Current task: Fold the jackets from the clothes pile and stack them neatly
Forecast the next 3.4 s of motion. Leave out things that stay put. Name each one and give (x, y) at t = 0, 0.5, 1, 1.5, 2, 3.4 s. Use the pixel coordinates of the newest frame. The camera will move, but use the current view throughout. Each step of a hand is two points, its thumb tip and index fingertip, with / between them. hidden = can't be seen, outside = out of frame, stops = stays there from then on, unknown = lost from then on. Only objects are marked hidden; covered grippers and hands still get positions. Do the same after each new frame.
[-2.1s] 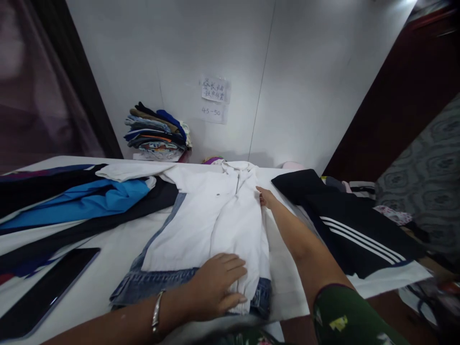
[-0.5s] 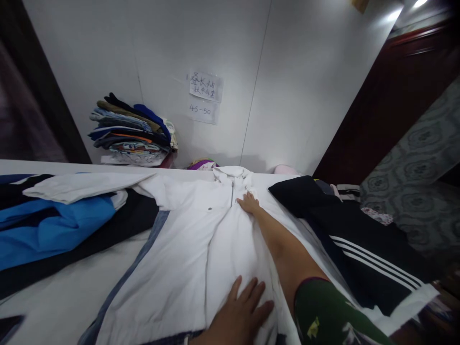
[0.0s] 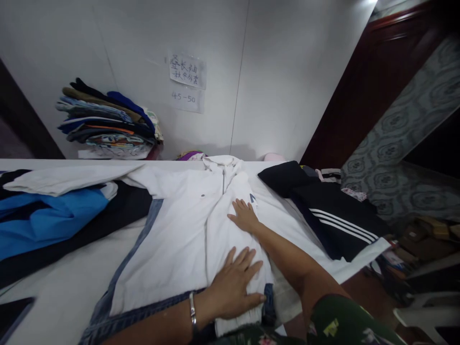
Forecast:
left hand: (263, 303)/(263, 263) (266, 304)/(264, 264) (266, 304)/(265, 267) (267, 309)/(264, 268) (267, 301)/(264, 262) (233, 258)/(226, 235)
right hand: (229, 215)/(232, 203) (241, 225)/(244, 214) (214, 227)/(216, 211) (236, 210)/(240, 201) (238, 214)/(240, 205) (238, 240)/(239, 225)

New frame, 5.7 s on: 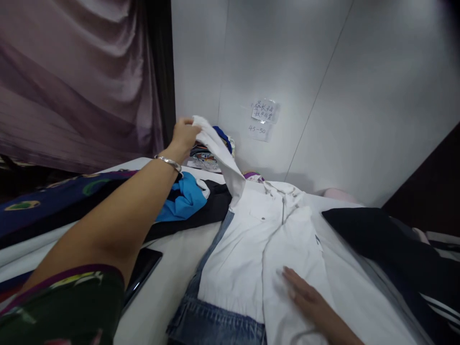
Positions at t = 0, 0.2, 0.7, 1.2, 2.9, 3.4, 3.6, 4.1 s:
white jacket with denim trim: (259, 244) (260, 243) (262, 249) (266, 248) (291, 252) (284, 260) (282, 260) (275, 257)
left hand: (201, 130)/(198, 121) (247, 138)/(249, 129) (262, 207)/(267, 199) (211, 257)/(206, 249) unknown
right hand: (288, 294)/(281, 272) (307, 240)/(298, 221) (293, 194)/(290, 190) (323, 156)/(321, 154) (281, 302)/(257, 264) outside/(239, 298) outside/(233, 318) (277, 239)/(276, 226)

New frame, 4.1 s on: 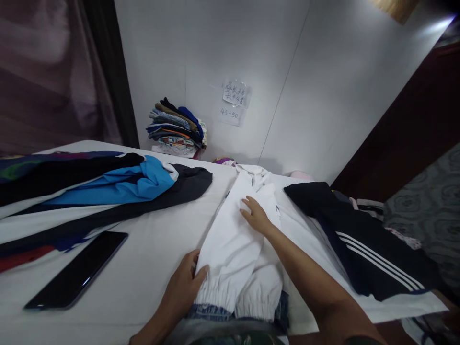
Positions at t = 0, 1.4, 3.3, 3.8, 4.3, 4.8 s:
white jacket with denim trim: (241, 225) (246, 228) (218, 228) (225, 226) (228, 237) (229, 238)
left hand: (204, 265)/(204, 254) (200, 265)/(193, 253) unknown
right hand: (241, 210)/(241, 200) (273, 213)/(276, 207) (267, 185)/(267, 189) (291, 202)/(291, 200) (288, 203)/(285, 196) (266, 199)/(266, 198)

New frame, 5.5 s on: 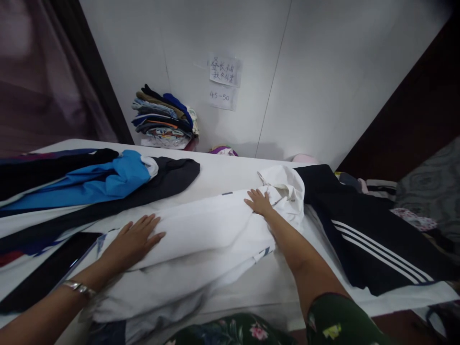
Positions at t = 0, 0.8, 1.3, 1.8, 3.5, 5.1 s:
left hand: (158, 236)/(160, 222) (159, 232)/(158, 217) (129, 291)/(137, 269) (124, 312)/(122, 283) unknown
right hand: (244, 199)/(245, 192) (232, 213)/(233, 205) (295, 224)/(295, 216) (292, 227)/(292, 217) (286, 231)/(289, 220) (347, 199)/(348, 202)

